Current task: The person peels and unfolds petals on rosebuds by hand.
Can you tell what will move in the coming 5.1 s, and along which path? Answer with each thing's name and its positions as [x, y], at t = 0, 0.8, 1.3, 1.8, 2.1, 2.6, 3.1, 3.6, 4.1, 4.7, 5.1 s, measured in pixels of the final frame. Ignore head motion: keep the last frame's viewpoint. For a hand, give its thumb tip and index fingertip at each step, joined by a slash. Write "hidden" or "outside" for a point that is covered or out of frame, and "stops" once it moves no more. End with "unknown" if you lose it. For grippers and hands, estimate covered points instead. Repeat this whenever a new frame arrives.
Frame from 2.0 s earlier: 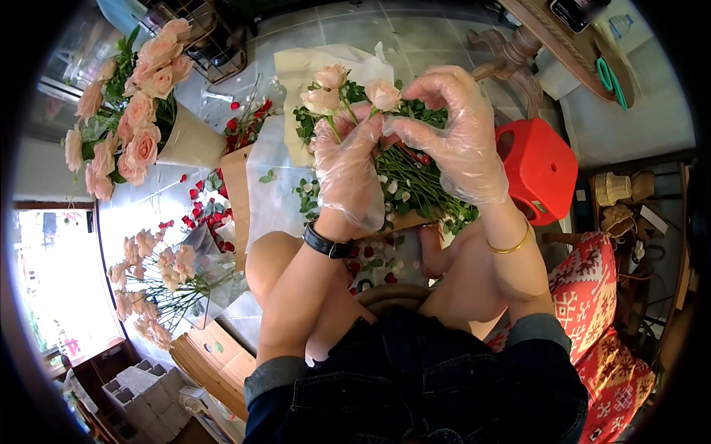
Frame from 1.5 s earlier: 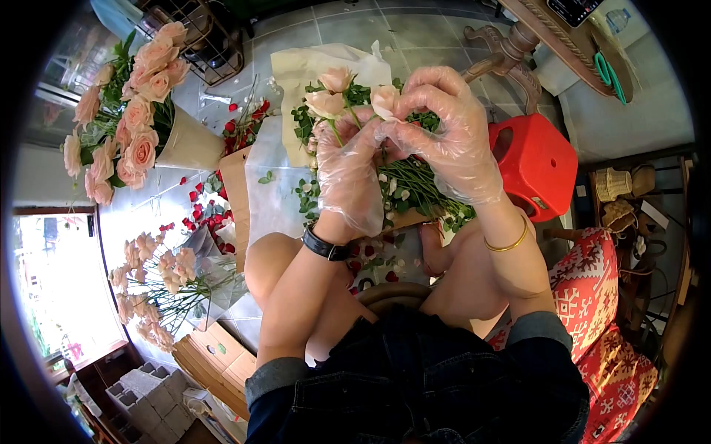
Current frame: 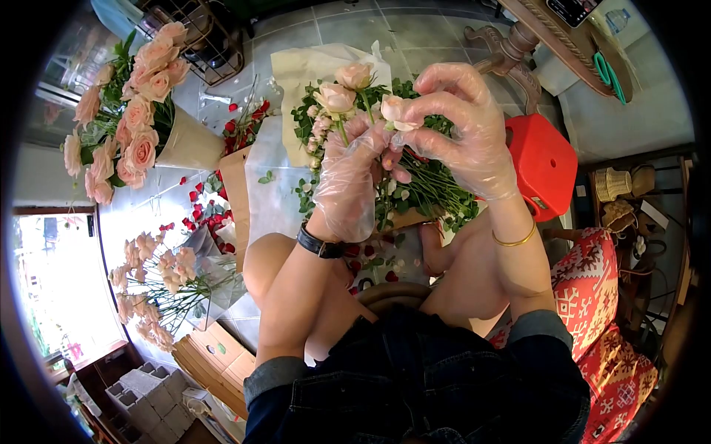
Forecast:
pink rose stem with three blooms: [361, 103] [359, 102] [368, 102] [345, 99] [347, 100] [356, 112] [323, 145] [338, 102] [353, 104] [362, 105] [358, 103]
left hand: [379, 126]/[385, 115] [375, 132]/[392, 131] [385, 133]/[397, 130] [371, 125]/[383, 119] [372, 120]/[380, 116] [385, 129]/[392, 131] [358, 158]/[358, 166] [365, 120]/[370, 115] [377, 127]/[383, 128] [383, 123]/[389, 127] [379, 130]/[390, 127]
right hand: [405, 135]/[415, 117] [411, 148]/[411, 126] [413, 134]/[419, 123] [414, 121]/[418, 94] [406, 136]/[411, 121] [421, 153]/[432, 141] [405, 168]/[407, 145] [403, 144]/[421, 120] [409, 126]/[429, 104] [401, 137]/[413, 122] [410, 131]/[429, 122]

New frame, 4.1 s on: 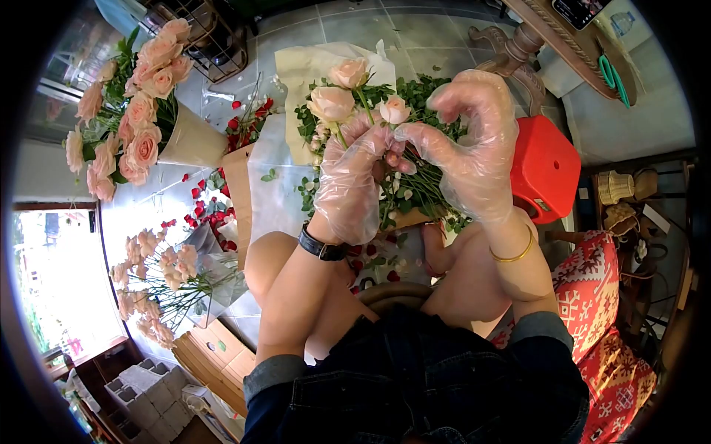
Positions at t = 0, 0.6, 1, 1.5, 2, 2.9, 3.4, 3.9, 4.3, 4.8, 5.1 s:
pink rose stem with three blooms: [358, 103] [367, 104] [364, 103] [349, 103] [365, 107] [366, 103] [364, 158] [368, 168] [369, 167] [381, 174] [387, 181]
left hand: [382, 127]/[388, 128] [388, 123]/[394, 127] [385, 130]/[395, 127] [375, 121]/[375, 116] [391, 125]/[384, 121] [382, 125]/[377, 114] [377, 161]/[370, 117] [379, 201]/[386, 139] [370, 184]/[381, 135] [381, 187]/[390, 160] [384, 191]/[395, 172]
right hand: [415, 126]/[435, 105] [407, 138]/[419, 122] [416, 131]/[435, 123] [420, 121]/[421, 106] [407, 132]/[415, 111] [402, 131]/[423, 124] [432, 161]/[420, 139] [472, 151]/[455, 142] [430, 181]/[411, 162] [425, 186]/[416, 157] [425, 182]/[427, 159]

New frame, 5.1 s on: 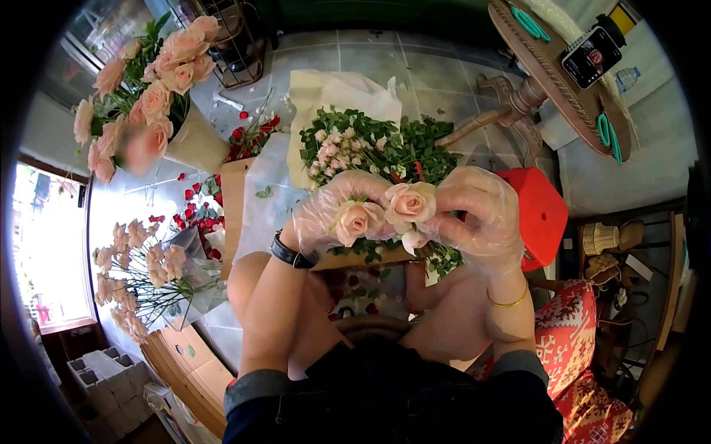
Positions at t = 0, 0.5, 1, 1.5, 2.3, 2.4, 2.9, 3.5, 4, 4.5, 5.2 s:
pink rose stem with three blooms: [391, 220] [395, 223] [382, 203] [380, 190] [376, 145] [384, 148] [390, 148] [382, 151] [400, 165] [402, 165] [376, 183]
left hand: [387, 229]/[399, 213] [389, 246]/[392, 224] [388, 217]/[385, 182] [389, 209]/[385, 175] [391, 176]/[392, 169] [398, 181]/[396, 171] [406, 183]/[405, 180] [402, 176]/[394, 154] [404, 182]/[394, 164] [403, 181]/[392, 167] [385, 191]/[382, 158]
right hand: [425, 225]/[430, 205] [416, 233]/[416, 224] [430, 185]/[412, 198] [421, 213]/[418, 199] [412, 196]/[439, 170] [411, 196]/[438, 172] [429, 178]/[440, 169] [422, 183]/[448, 166] [416, 186]/[429, 170] [423, 175]/[431, 165] [449, 199]/[464, 177]

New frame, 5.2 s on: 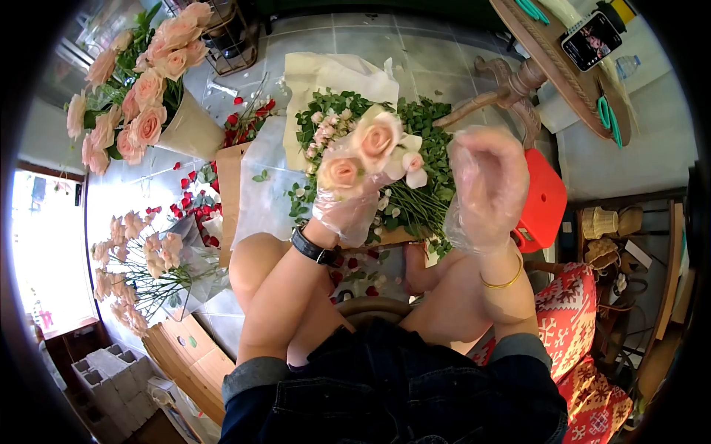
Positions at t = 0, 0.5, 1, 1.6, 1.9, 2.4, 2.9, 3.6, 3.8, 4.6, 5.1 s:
pink rose stem with three blooms: [375, 159] [370, 181] [392, 183] [390, 178] [361, 155] [368, 148] [379, 147] [391, 133] [394, 133] [370, 201] [364, 154]
left hand: [386, 167]/[382, 133] [376, 168]/[381, 142] [397, 177]/[398, 156] [389, 181]/[392, 157] [378, 168]/[374, 140] [400, 161]/[392, 136] [390, 167]/[378, 137] [396, 166]/[395, 143] [404, 168]/[397, 143] [400, 209]/[398, 202] [364, 167]/[355, 132]
right hand: [454, 170]/[469, 147] [420, 186]/[442, 163] [427, 172]/[448, 157] [433, 169]/[425, 165] [442, 148]/[424, 159] [434, 173]/[440, 151] [422, 194]/[435, 167] [433, 171]/[435, 154] [435, 167]/[440, 154] [483, 152]/[484, 138] [439, 165]/[421, 163]

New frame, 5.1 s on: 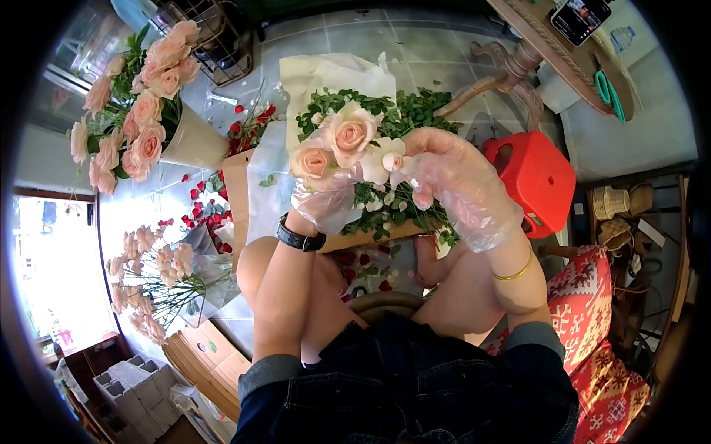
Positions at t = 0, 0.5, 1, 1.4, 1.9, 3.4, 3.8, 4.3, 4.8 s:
pink rose stem with three blooms: [351, 153] [360, 155] [332, 136] [375, 150] [381, 155] [370, 184] [382, 184] [387, 185] [369, 185]
left hand: [355, 165]/[346, 131] [364, 159]/[353, 126] [340, 127]/[352, 124] [387, 148]/[383, 139] [398, 161]/[390, 148] [389, 178]/[388, 160] [399, 181]/[399, 164] [406, 181]/[402, 173] [371, 164]/[369, 144]
right hand: [420, 157]/[403, 157] [403, 166]/[403, 170] [415, 161]/[409, 171] [412, 152]/[428, 132] [407, 155]/[424, 135] [425, 162]/[417, 149] [420, 167]/[416, 164] [429, 160]/[429, 160] [436, 136]/[437, 143]

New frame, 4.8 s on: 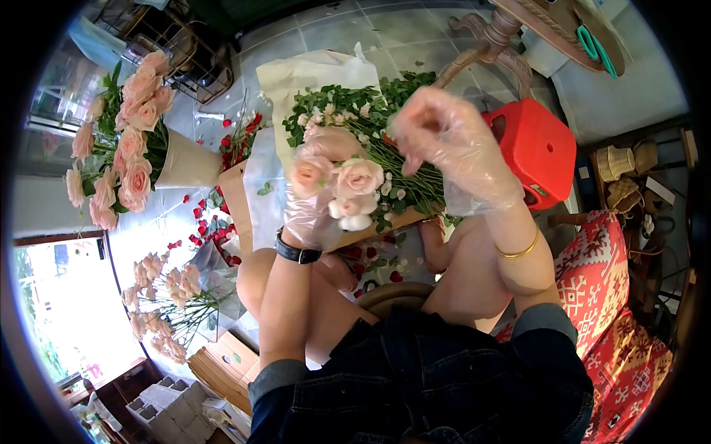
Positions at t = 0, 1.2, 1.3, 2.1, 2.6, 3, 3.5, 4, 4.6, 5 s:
pink rose stem with three blooms: [341, 186] [361, 200] [359, 193] [355, 215] [359, 222] [356, 218] [364, 222] [348, 207] [345, 195] [336, 165]
left hand: [338, 166]/[335, 144] [379, 193]/[378, 181] [377, 182]/[374, 169] [384, 217]/[383, 208] [383, 221]/[388, 207] [377, 222]/[381, 204] [385, 219]/[384, 208] [375, 197]/[368, 192] [364, 184]/[362, 174] [352, 141]/[351, 155]
right hand: [398, 125]/[402, 131] [392, 165]/[397, 167] [395, 150]/[398, 155] [414, 189]/[405, 182] [410, 204]/[398, 194] [400, 191]/[387, 178] [399, 206]/[397, 192] [398, 182]/[386, 165] [404, 132]/[400, 129] [386, 153]/[385, 116]

